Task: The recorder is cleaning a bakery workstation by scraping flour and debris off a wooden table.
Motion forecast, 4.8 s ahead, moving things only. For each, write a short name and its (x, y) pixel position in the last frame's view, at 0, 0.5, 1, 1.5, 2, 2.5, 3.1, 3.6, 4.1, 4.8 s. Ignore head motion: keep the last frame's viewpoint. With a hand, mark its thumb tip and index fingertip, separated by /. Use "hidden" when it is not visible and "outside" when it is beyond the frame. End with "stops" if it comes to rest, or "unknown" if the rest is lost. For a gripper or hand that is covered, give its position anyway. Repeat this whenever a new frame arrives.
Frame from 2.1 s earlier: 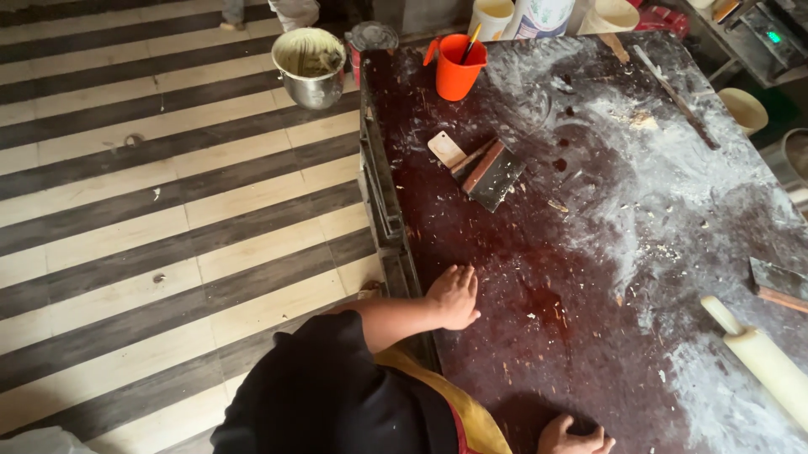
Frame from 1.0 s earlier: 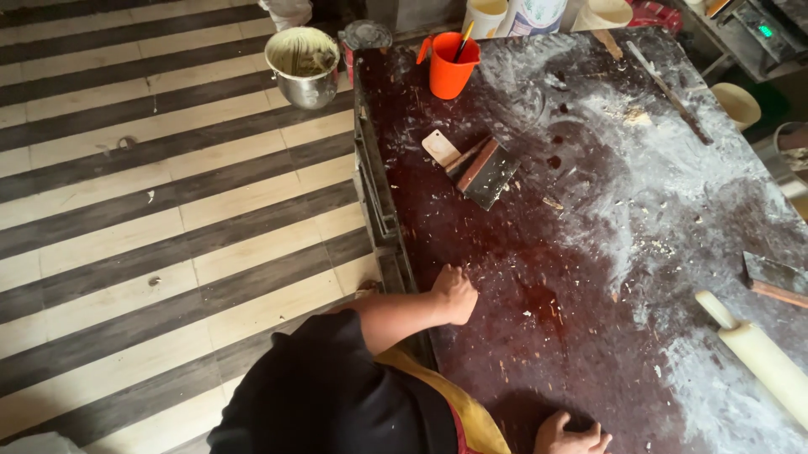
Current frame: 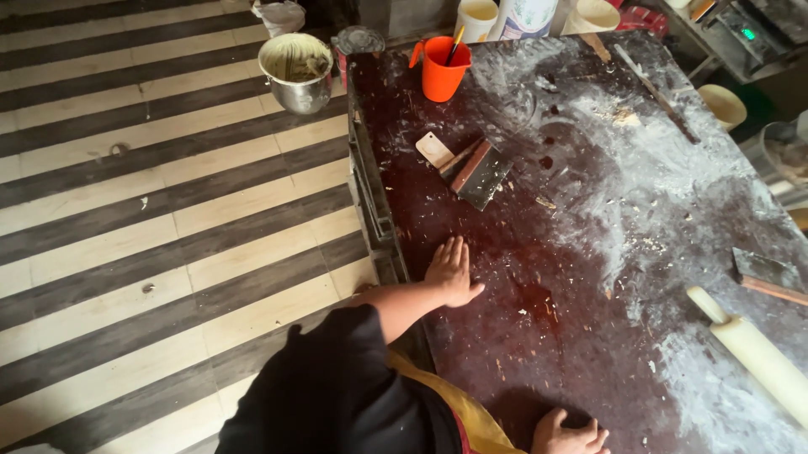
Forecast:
left hand: (484, 288)/(467, 244) (483, 327)/(481, 283) (496, 248)/(471, 216) (497, 321)/(490, 279) (467, 275)/(460, 249) (464, 260)/(470, 251) (478, 289)/(482, 269) (479, 301)/(480, 283) (480, 308)/(471, 312) (467, 297)/(464, 261)

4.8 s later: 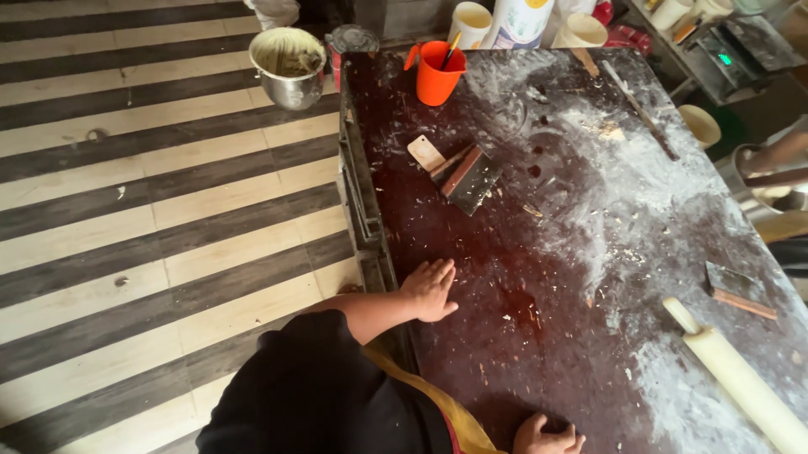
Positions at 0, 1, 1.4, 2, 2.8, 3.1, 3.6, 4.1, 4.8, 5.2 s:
small pale dough scrap: hidden hidden hidden hidden hidden (468, 323) (476, 354) (470, 358) (466, 336) (468, 343)
left hand: (457, 301)/(455, 265) (446, 306)/(455, 282) (448, 283)/(443, 295) (459, 286)/(452, 293) (436, 277)/(443, 279) (466, 312)/(463, 313) (476, 361)/(481, 351) (467, 360)/(480, 351) (471, 336)/(470, 336) (470, 340)/(470, 334)
right hand: (550, 416)/(574, 427) (551, 414)/(572, 428) (548, 414)/(572, 426) (548, 413)/(573, 427) (551, 416)/(574, 429) (554, 415)/(566, 420) (466, 370)/(482, 355) (475, 362)/(479, 361) (468, 371)/(462, 370) (482, 369)/(486, 362)

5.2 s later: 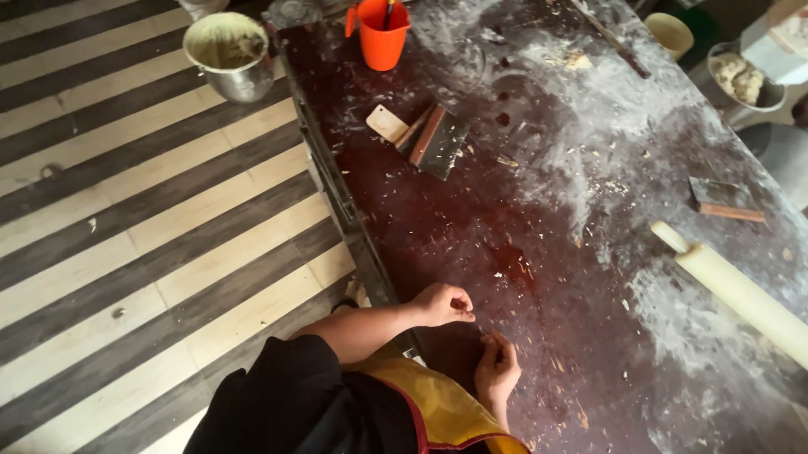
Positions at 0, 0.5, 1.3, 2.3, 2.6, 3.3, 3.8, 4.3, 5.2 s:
small pale dough scrap: (471, 317) (476, 331) (478, 336) (479, 336) (481, 343) (479, 338) (484, 327) (481, 335) (479, 332)
left hand: (472, 314)/(472, 307) (474, 333)/(472, 324) (472, 341)/(477, 330) (475, 347)/(487, 334) (475, 348)/(484, 339) (476, 343)/(479, 336) (477, 330)/(490, 325) stops

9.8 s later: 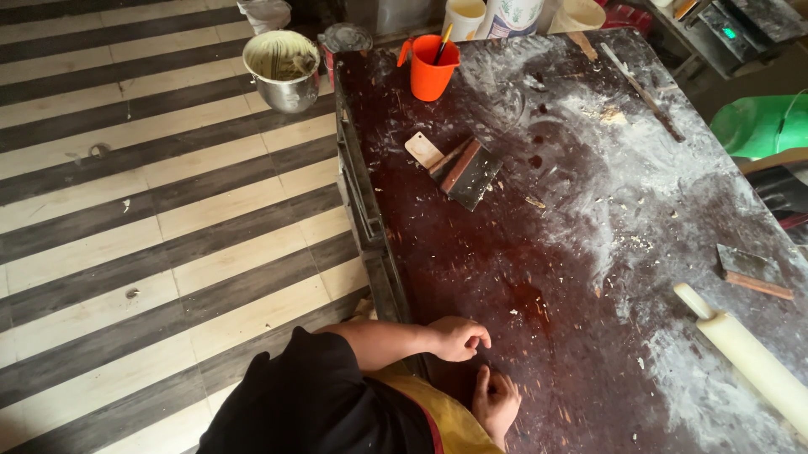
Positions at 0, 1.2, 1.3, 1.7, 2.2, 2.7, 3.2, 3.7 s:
left hand: (472, 354)/(484, 345) (477, 353)/(484, 352) (478, 357)/(485, 352) (479, 362)/(482, 353) (479, 354)/(484, 350) (420, 274)/(417, 270) (438, 310)/(451, 289) (464, 346)/(470, 342)
right hand: (485, 367)/(483, 379) (479, 367)/(490, 381) (479, 367)/(489, 381) (480, 367)/(489, 380) (486, 367)/(494, 370) (483, 367)/(494, 369) (490, 365)/(509, 363) (500, 352)/(485, 331)

